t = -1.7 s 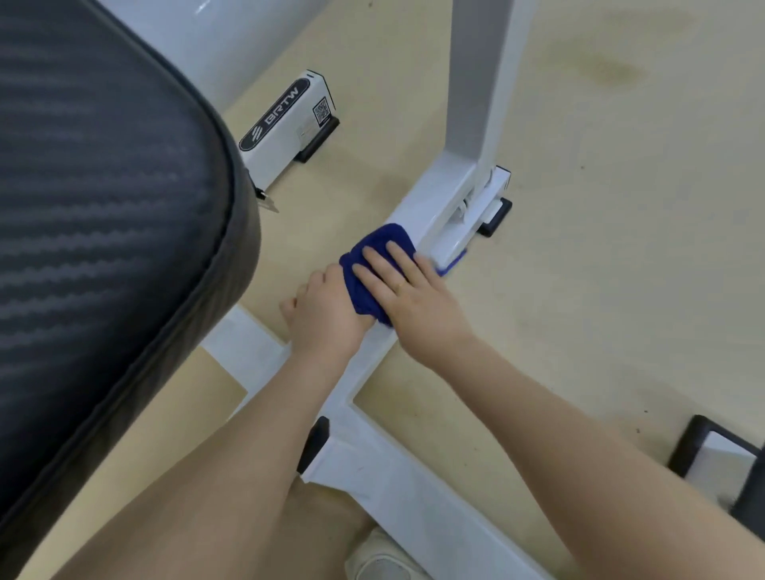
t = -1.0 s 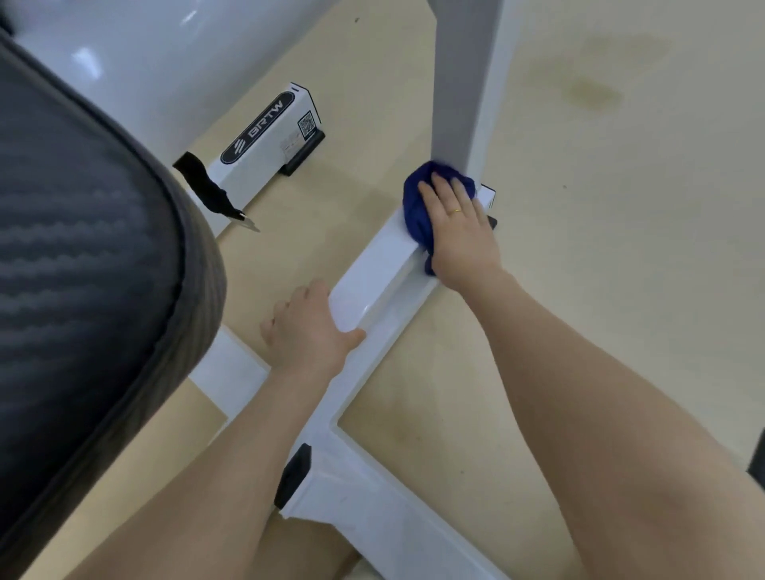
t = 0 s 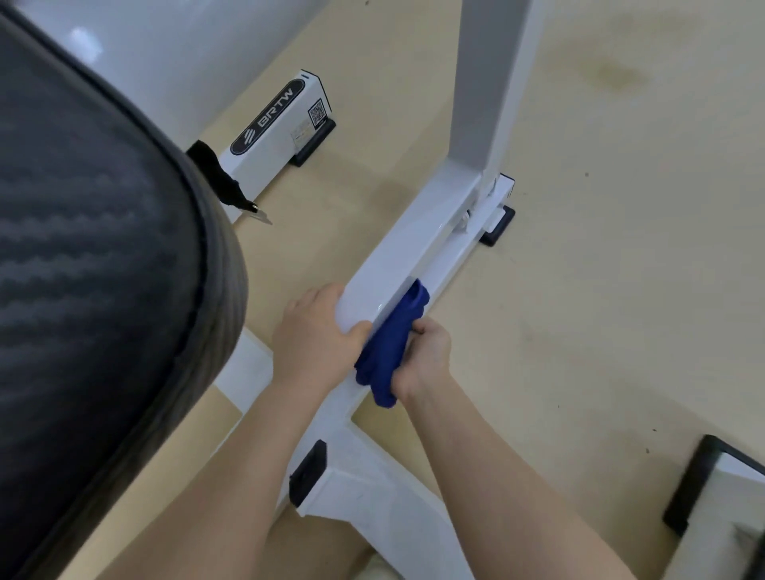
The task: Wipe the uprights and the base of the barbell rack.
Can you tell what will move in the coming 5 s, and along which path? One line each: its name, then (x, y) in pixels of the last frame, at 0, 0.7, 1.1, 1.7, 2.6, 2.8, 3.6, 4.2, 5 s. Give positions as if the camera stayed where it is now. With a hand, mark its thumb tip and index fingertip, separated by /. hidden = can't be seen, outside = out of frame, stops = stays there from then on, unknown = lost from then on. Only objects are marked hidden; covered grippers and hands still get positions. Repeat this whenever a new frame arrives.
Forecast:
blue cleaning cloth: (391, 342) (406, 231) (387, 255) (385, 252) hidden hidden hidden hidden hidden
left hand: (365, 317)/(346, 289) (367, 316)/(352, 294) (367, 310)/(354, 285) (341, 348)/(318, 307) unknown
right hand: (398, 317)/(383, 307) (390, 237)/(387, 229) (391, 265)/(387, 260) (362, 289)/(358, 266) unknown

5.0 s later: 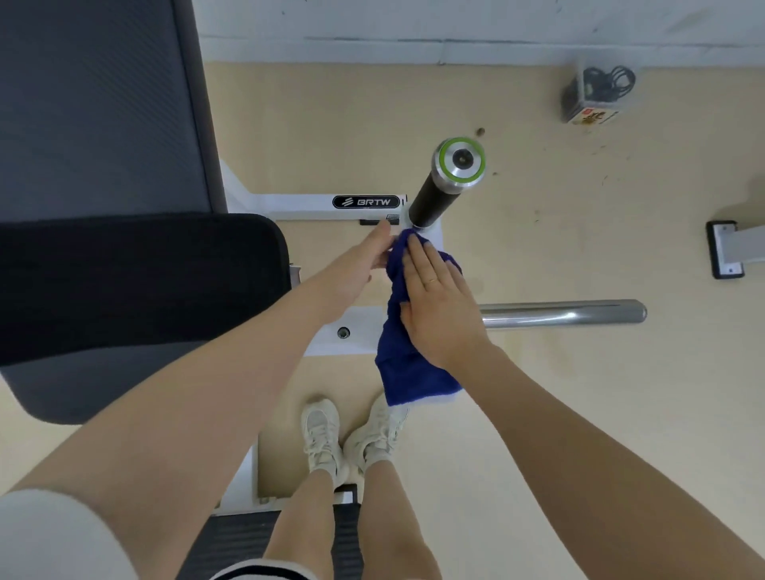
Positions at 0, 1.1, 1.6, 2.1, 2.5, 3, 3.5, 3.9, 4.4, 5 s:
blue cleaning cloth: (412, 325) (419, 331) (412, 346) (420, 373) (425, 381) (421, 373) (409, 371) (411, 379) (402, 369) (403, 364)
left hand: (386, 221)/(417, 238) (373, 306)/(405, 304) (372, 327)/(394, 325) (378, 380)/(399, 371) (401, 386)/(423, 382) (393, 386)/(408, 411) (401, 377)/(408, 360) (405, 379)/(402, 353) (393, 375)/(385, 353) (387, 373)/(380, 350)
right hand: (400, 296)/(406, 251) (412, 270)/(420, 277) (397, 336)/(379, 293) (405, 409)/(406, 351) (435, 375)/(447, 325) (411, 382)/(423, 340) (412, 381)/(412, 347) (409, 381)/(423, 336) (401, 367)/(414, 337) (407, 358)/(411, 334)

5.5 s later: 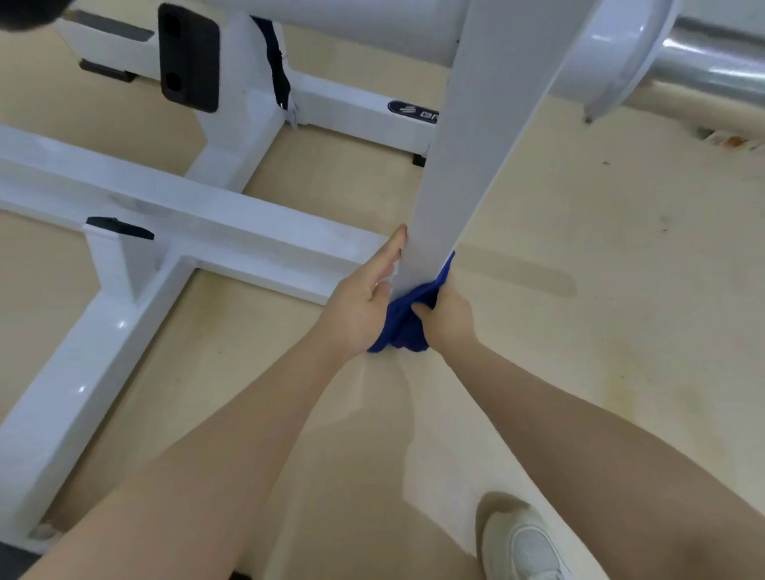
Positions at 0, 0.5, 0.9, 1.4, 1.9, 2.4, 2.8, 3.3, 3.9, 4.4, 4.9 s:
blue cleaning cloth: (409, 313) (412, 306) (524, 185) (448, 54) outside (457, 27) (438, 148) (387, 185) outside (548, 95) (495, 191)
left hand: (376, 284)/(404, 225) (376, 288)/(403, 228) (385, 173)/(415, 20) (411, 62)/outside outside (285, 36)/outside (289, 130)/(323, 53) (355, 149)/(357, 78) (347, 189)/(388, 84) (319, 246)/(349, 171) (381, 283)/(418, 213)
right hand: (419, 304)/(424, 281) (434, 296)/(429, 274) (561, 121)/outside (447, 40)/outside outside outside (478, 108)/(464, 111) (454, 90)/(421, 14) (471, 19)/(464, 33) (448, 124)/(455, 131) (448, 235)/(434, 211)

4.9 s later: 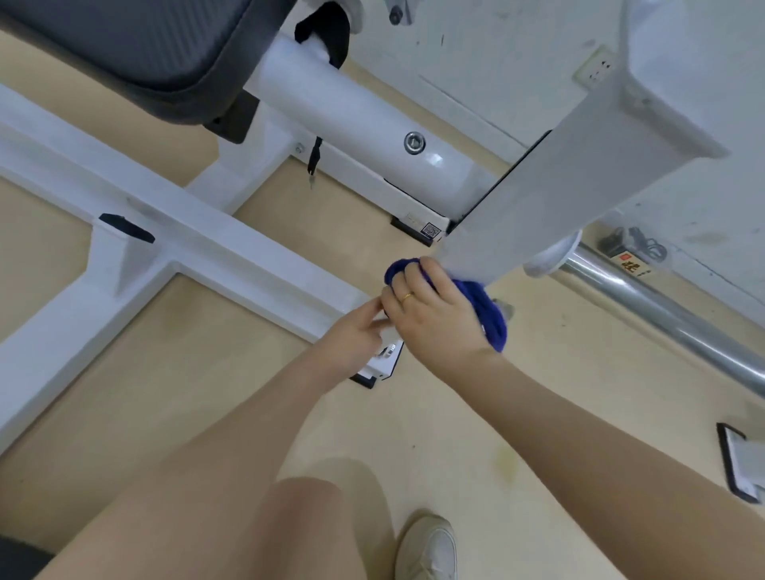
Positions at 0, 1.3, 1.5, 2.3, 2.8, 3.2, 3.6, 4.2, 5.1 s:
blue cleaning cloth: (460, 299) (378, 344) (413, 336) (385, 344) (400, 331) (384, 351) (384, 340) (391, 378) (384, 387)
left hand: (367, 342)/(405, 298) (308, 335)/(343, 290) (312, 340)/(343, 292) (338, 359)/(354, 310) (363, 353)/(393, 315) (342, 355)/(353, 323) (335, 368)/(343, 338) (371, 372)/(376, 340) (366, 389)/(360, 356)
right hand: (423, 320)/(416, 299) (400, 359)/(382, 350) (410, 344)/(392, 335) (386, 360)/(370, 346) (396, 347)/(378, 336) (369, 369)/(352, 350) (365, 364)/(353, 342) (404, 375)/(389, 352) (391, 396)/(390, 356)

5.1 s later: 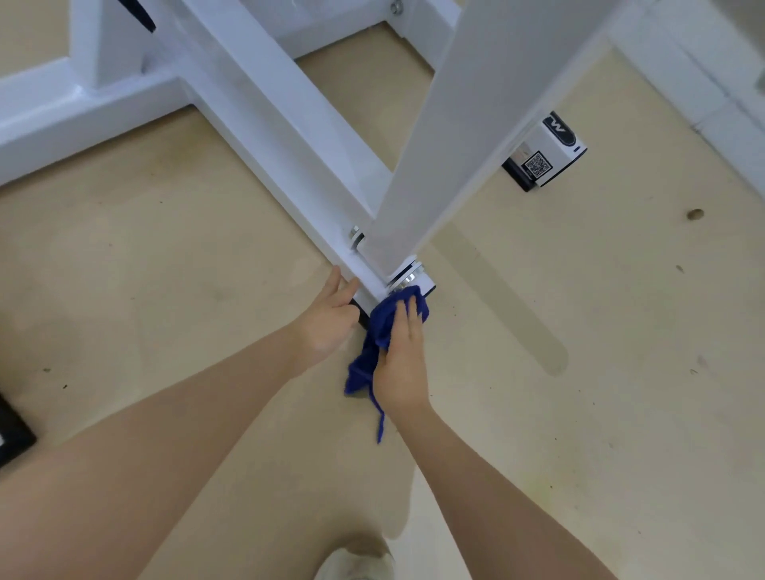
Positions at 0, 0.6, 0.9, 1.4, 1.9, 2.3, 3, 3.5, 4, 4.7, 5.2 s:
blue cleaning cloth: (382, 332) (372, 305) (381, 314) (332, 268) (308, 227) (309, 223) (267, 189) (254, 174) (225, 138) (108, 87) (90, 117)
left hand: (349, 319)/(362, 276) (336, 287)/(345, 271) (312, 291)/(330, 254) (224, 270)/(255, 247) (222, 213)/(250, 184) (222, 163)/(255, 130) (204, 136)/(232, 90) (212, 131)/(243, 98) (51, 45)/(90, 40) (41, 67)/(72, 28) (39, 75)/(73, 31)
right hand: (387, 348)/(406, 295) (362, 328)/(351, 305) (390, 358)/(373, 327) (340, 294)/(322, 240) (296, 247)/(314, 187) (297, 237)/(325, 181) (255, 200)/(286, 139) (249, 192)/(275, 125) (226, 160)/(233, 90) (96, 80)/(129, 74) (74, 116)/(98, 96)

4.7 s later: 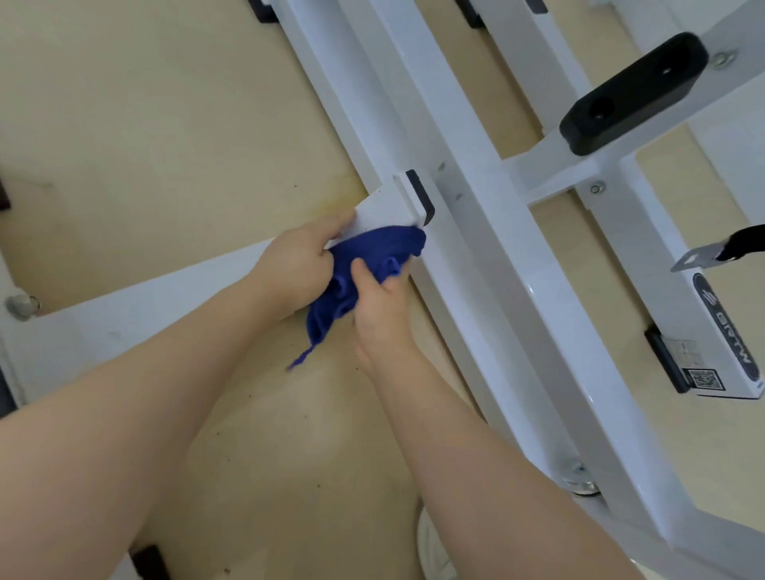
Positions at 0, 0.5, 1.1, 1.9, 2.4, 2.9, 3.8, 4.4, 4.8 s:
blue cleaning cloth: (359, 265) (335, 294) (366, 240) (375, 225) (372, 252) (375, 255) (276, 53) hidden hidden
left hand: (314, 249)/(346, 206) (312, 259)/(347, 210) (287, 275)/(298, 250) (271, 303)/(292, 240) (247, 321)/(276, 254) (235, 317)/(276, 258) (109, 35)/outside unknown
right hand: (359, 266)/(375, 248) (327, 298)/(342, 267) (383, 259)/(365, 206) (388, 250)/(371, 178) (371, 270)/(347, 220) (381, 272)/(356, 202) (297, 24)/outside unknown

